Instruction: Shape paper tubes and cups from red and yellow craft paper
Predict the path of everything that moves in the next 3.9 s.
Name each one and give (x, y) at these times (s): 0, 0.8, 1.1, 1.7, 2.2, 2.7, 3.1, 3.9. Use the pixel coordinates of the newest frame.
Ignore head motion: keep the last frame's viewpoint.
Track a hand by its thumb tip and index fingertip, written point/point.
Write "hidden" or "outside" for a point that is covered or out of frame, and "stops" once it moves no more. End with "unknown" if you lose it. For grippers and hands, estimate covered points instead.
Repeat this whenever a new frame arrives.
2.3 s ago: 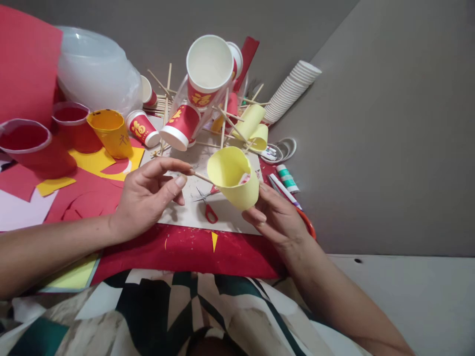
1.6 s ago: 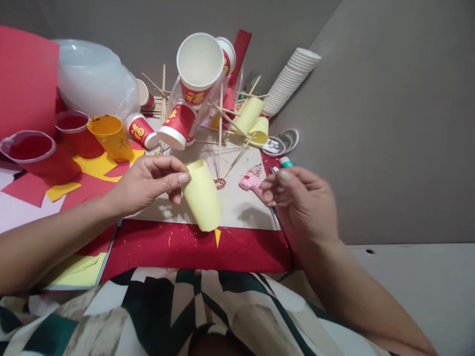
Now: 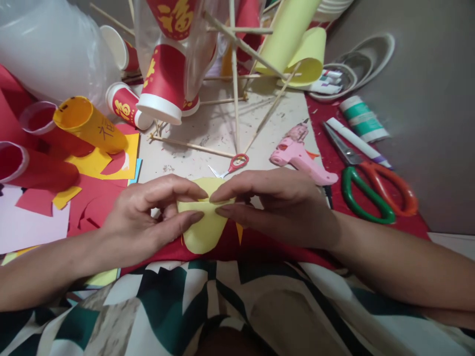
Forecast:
left hand: (200, 214)/(203, 198) (202, 215)/(199, 202) (199, 215)/(199, 211) (198, 215)/(196, 209) (199, 217)/(201, 208) (199, 218)/(201, 209) (201, 219)/(201, 213) (201, 223)/(204, 224)
right hand: (216, 210)/(211, 209) (219, 209)/(209, 204) (221, 210)/(217, 223) (218, 210)/(213, 218) (214, 213)/(208, 213) (214, 214)/(211, 216) (213, 216)/(215, 218) (215, 216)/(217, 224)

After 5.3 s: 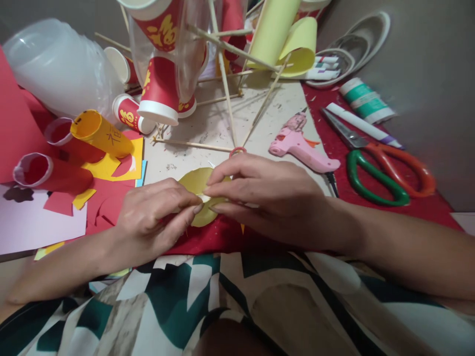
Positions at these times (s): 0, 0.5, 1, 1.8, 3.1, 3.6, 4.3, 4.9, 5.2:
pale yellow paper tube: (201, 197) (203, 205) (203, 203) (205, 215) (203, 221) (204, 217) (203, 203) (200, 215) (202, 217)
left hand: (197, 206)/(201, 209) (195, 208)/(188, 203) (199, 211)/(198, 205) (203, 214)/(196, 206) (199, 218)/(199, 210) (199, 216)/(197, 217) (193, 215)/(196, 217) (190, 217)/(192, 208) (198, 220)/(199, 217)
right hand: (217, 203)/(208, 203) (218, 196)/(212, 201) (213, 204)/(209, 207) (216, 204)/(217, 209) (209, 217)/(213, 219) (210, 216)/(217, 221) (212, 218)/(209, 215) (216, 210)/(216, 216) (213, 219)/(211, 220)

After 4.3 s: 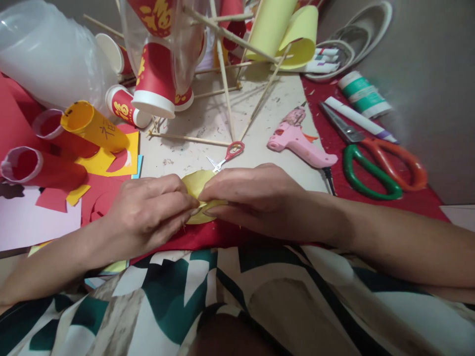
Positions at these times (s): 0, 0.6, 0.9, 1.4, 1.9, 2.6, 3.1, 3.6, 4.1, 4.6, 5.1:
pale yellow paper tube: (200, 198) (197, 209) (199, 212) (195, 215) (192, 217) (194, 217) (198, 219) (199, 211) (197, 211) (196, 209) (194, 217)
left hand: (190, 210)/(193, 211) (187, 212)/(189, 202) (195, 215)/(196, 211) (190, 217)/(192, 200) (186, 213)/(187, 205) (195, 216)/(191, 212) (199, 212)/(197, 210) (199, 217)/(193, 224) (194, 223)/(193, 218) (199, 217)/(190, 214) (194, 215)/(188, 214)
right hand: (209, 212)/(206, 209) (213, 204)/(213, 210) (210, 213)/(208, 214) (211, 211)/(213, 217) (208, 215)/(213, 216) (211, 215)/(215, 223) (210, 215)/(212, 218) (210, 215)/(210, 219) (212, 214)/(209, 211) (211, 215)/(205, 214) (210, 218)/(208, 218)

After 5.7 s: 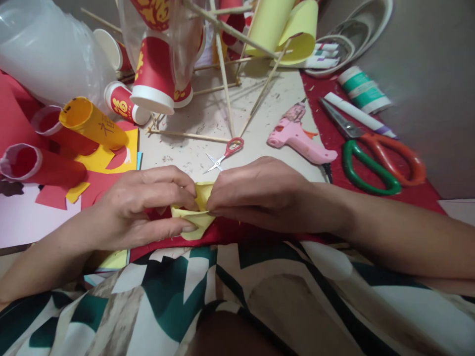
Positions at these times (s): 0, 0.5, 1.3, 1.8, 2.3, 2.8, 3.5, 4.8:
pale yellow paper tube: (195, 212) (196, 209) (194, 213) (194, 213) (197, 219) (202, 237) (202, 239) (199, 207)
left hand: (194, 224)/(194, 218) (196, 221)/(183, 227) (194, 215)/(191, 204) (192, 211)/(187, 209) (189, 203)/(184, 201) (195, 215)/(195, 211) (196, 215)/(195, 220) (192, 207)/(200, 190)
right hand: (216, 212)/(212, 217) (216, 212)/(207, 212) (208, 211)/(206, 209) (210, 209)/(211, 213) (209, 207)/(210, 207) (209, 216)/(204, 211) (210, 216)/(209, 219) (206, 209)/(206, 201)

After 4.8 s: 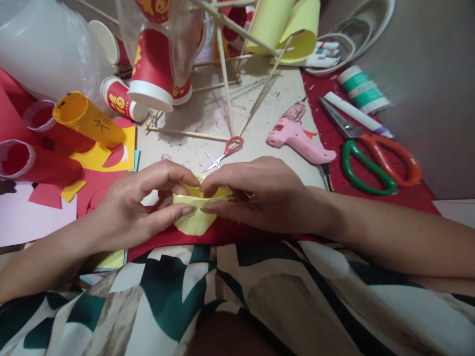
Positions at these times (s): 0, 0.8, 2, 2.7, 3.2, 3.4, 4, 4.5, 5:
pale yellow paper tube: (198, 207) (199, 195) (197, 203) (199, 200) (197, 205) (197, 207) (198, 212) (205, 206) (206, 215)
left hand: (191, 207)/(199, 190) (190, 204)/(194, 193) (195, 207)/(187, 207) (189, 206)/(191, 209) (190, 209)/(197, 207) (192, 210)/(199, 210) (200, 206)/(196, 189) (203, 212)/(203, 190) (197, 217)/(211, 213)
right hand: (205, 209)/(205, 200) (205, 207)/(197, 197) (208, 214)/(206, 213) (207, 208)/(210, 215) (209, 209)/(209, 212) (207, 209)/(209, 212) (205, 211)/(204, 203) (206, 206)/(214, 212) (213, 205)/(226, 219)

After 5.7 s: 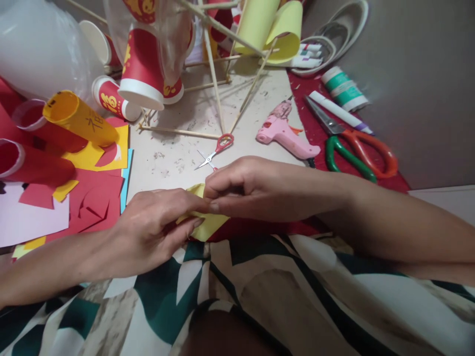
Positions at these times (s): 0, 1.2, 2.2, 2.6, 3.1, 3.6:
pale yellow paper tube: (203, 213) (207, 233) (210, 234) (210, 235) (210, 236) (209, 231)
left hand: (198, 216)/(210, 211) (200, 210)/(198, 207) (198, 218)/(211, 216) (203, 224)/(208, 219) (203, 211)/(202, 224) (202, 202)/(195, 218)
right hand: (211, 207)/(222, 219) (219, 216)/(216, 211) (219, 211)/(221, 215) (218, 211)/(221, 217) (217, 215)/(213, 214) (220, 182)/(217, 192)

